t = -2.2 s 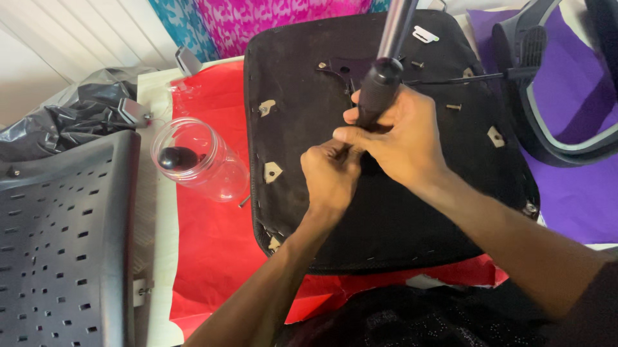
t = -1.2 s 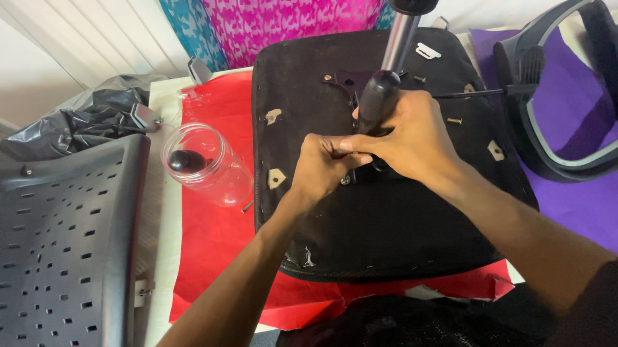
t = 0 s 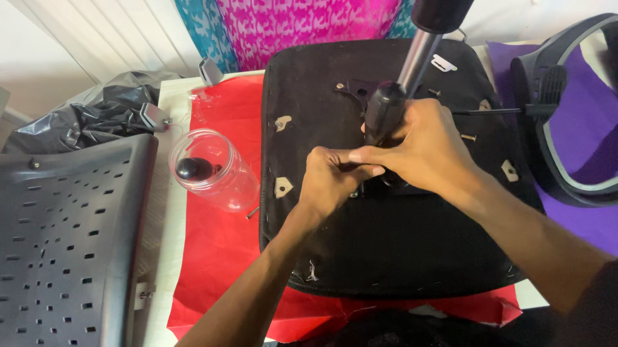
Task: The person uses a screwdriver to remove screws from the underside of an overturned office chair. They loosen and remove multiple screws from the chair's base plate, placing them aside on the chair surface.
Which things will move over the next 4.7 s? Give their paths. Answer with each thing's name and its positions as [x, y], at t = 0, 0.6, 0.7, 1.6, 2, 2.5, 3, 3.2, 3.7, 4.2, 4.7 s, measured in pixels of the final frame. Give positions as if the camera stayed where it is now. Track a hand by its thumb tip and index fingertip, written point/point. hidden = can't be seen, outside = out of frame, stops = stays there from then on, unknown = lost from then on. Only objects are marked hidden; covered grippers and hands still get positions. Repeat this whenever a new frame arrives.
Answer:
black-handled screwdriver: [377, 129] [380, 133] [380, 130] [373, 131] [378, 142] [373, 139] [386, 137] [388, 139] [387, 133] stops
left hand: [378, 171]/[376, 161] [378, 169]/[377, 165] [377, 169]/[376, 164] [370, 173]/[370, 173] [375, 177]/[352, 181] [378, 169]/[378, 174] [377, 174]/[370, 178] [377, 176]/[377, 172] [377, 172]/[380, 165] [374, 178]/[375, 175] [375, 176]/[370, 177]
right hand: [360, 158]/[376, 140] [359, 163]/[369, 134] [357, 155]/[375, 130] [361, 160]/[370, 138] [381, 171]/[367, 155] [370, 165]/[360, 138] [377, 164]/[370, 142] [380, 170]/[364, 151] [368, 158]/[376, 126] [378, 167]/[371, 152] [365, 154]/[369, 132]

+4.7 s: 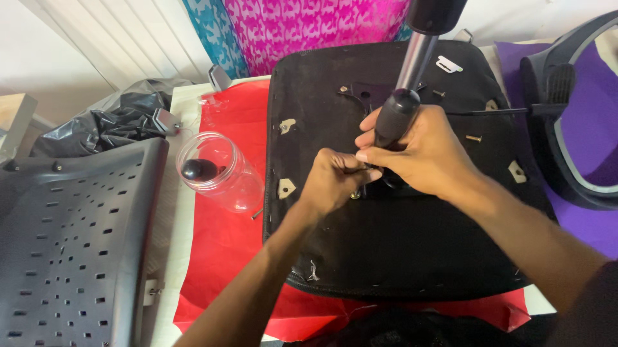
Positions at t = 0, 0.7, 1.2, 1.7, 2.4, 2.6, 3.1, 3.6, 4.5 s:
right hand: [362, 152]/[365, 131] [364, 153]/[367, 128] [369, 159]/[360, 130] [376, 160]/[365, 132] [371, 165]/[366, 151] [368, 159]/[364, 140] [371, 159]/[361, 136] [365, 155]/[370, 127] [372, 162]/[367, 144]

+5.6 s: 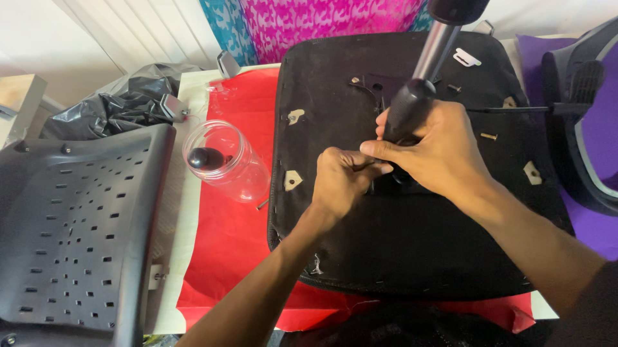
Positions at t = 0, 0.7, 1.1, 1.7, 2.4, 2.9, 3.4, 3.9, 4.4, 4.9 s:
black-handled screwdriver: [397, 126] [391, 145] [396, 127] [396, 138] [404, 129] [405, 132] [397, 128] [394, 130] [396, 114] [392, 133]
left hand: [385, 168]/[378, 178] [387, 177]/[385, 175] [389, 167]/[380, 178] [389, 178]/[384, 176] [391, 171]/[389, 170] [392, 174]/[389, 169] [387, 170]/[390, 162] [385, 174]/[384, 171] [385, 167]/[381, 168] [389, 176]/[386, 174]
right hand: [369, 148]/[383, 129] [375, 178]/[369, 161] [374, 151]/[383, 122] [384, 168]/[376, 153] [384, 154]/[383, 129] [386, 159]/[383, 142] [377, 154]/[386, 115] [381, 158]/[378, 133] [371, 143]/[386, 114] [386, 163]/[375, 141]

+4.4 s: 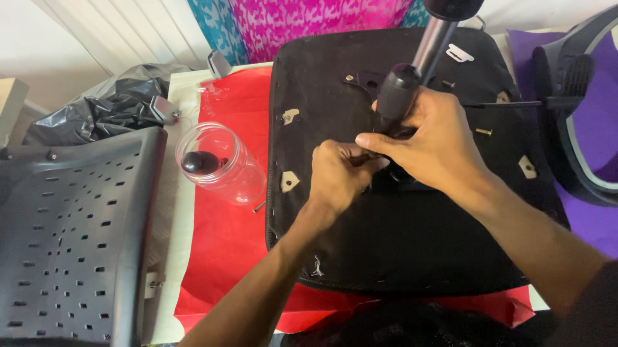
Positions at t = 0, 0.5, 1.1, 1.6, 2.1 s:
black-handled screwdriver: [389, 112] [386, 131] [388, 122] [396, 123] [387, 123]
left hand: [379, 165]/[375, 166] [384, 174]/[381, 172] [388, 165]/[391, 158] [388, 166]/[386, 170] [380, 168]/[382, 167]
right hand: [364, 141]/[379, 111] [380, 161]/[368, 139] [368, 153]/[376, 123] [384, 153]/[374, 131] [364, 145]/[365, 118]

